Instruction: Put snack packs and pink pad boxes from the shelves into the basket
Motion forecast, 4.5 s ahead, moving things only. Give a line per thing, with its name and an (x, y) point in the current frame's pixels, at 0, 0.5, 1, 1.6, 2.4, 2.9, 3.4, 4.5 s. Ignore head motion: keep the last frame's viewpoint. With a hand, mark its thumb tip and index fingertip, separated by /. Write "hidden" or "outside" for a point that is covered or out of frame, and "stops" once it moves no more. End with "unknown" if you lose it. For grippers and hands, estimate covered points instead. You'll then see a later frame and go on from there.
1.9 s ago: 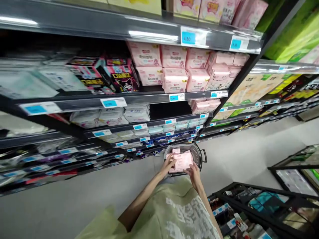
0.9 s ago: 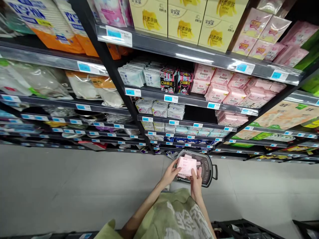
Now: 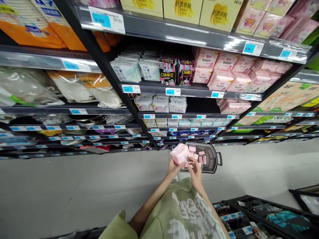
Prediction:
pink pad pack: (180, 154) (185, 161) (188, 165) (187, 163) (186, 162) (184, 163) (176, 166) (185, 162)
left hand: (185, 162)/(180, 153) (179, 160)/(178, 153) (182, 167)/(182, 161) (181, 165)/(181, 159) (179, 162)/(180, 158) (176, 159)/(180, 159) unknown
right hand: (190, 164)/(190, 157) (189, 161)/(191, 156) (196, 158)/(196, 158) (194, 156)/(195, 156) (194, 156)/(194, 157) (198, 157)/(191, 155) (182, 173)/(183, 158) (192, 159)/(191, 157)

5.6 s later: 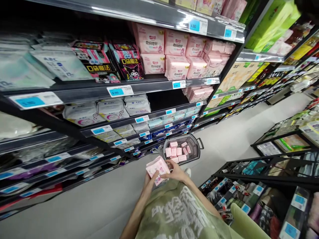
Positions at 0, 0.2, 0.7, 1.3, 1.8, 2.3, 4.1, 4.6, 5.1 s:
pink pad pack: (158, 169) (164, 165) (167, 154) (165, 106) (162, 92) (168, 88) hidden hidden hidden
pink pad pack: hidden hidden hidden (176, 158) (176, 158) (176, 158) hidden (198, 148) (190, 149)
left hand: (158, 170)/(155, 165) (162, 171)/(152, 159) (170, 160)/(166, 150) (169, 112)/(158, 102) (163, 90)/(158, 87) (170, 86)/(164, 83) unknown
right hand: (162, 178)/(164, 161) (166, 174)/(167, 159) (184, 149)/(180, 147) (218, 140)/(220, 142) (205, 166)/(204, 168) (198, 161)/(196, 163) unknown

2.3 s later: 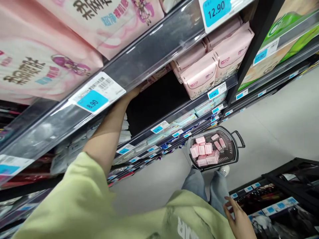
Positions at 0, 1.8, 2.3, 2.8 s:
pink pad pack: (202, 162) hidden (220, 196) (199, 204)

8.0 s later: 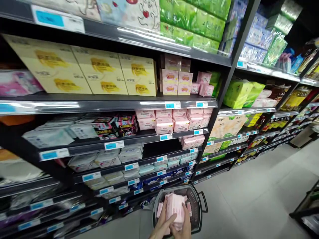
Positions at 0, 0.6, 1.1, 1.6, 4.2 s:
pink pad pack: (175, 208) (155, 212) (168, 195) (183, 183) (172, 190)
right hand: (171, 222)/(181, 204) (160, 217)/(166, 205) (176, 196)/(177, 192) (191, 184)/(191, 183) (173, 204)/(174, 195)

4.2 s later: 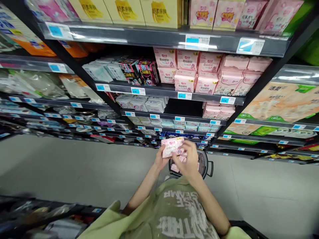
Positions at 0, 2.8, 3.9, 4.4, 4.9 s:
pink pad pack: hidden (185, 165) (176, 167) (177, 166) hidden
right hand: (170, 158)/(172, 151) (209, 177)/(209, 177) (196, 205)/(194, 211) unknown

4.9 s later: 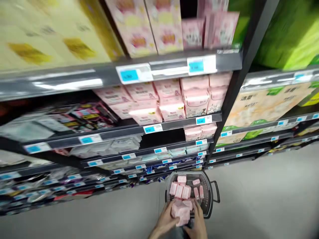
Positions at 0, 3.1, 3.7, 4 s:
pink pad pack: hidden (175, 195) (183, 190) (179, 197)
right hand: (188, 228)/(188, 204) (180, 215)/(182, 190) (189, 196)/(187, 185) (186, 200)/(185, 189)

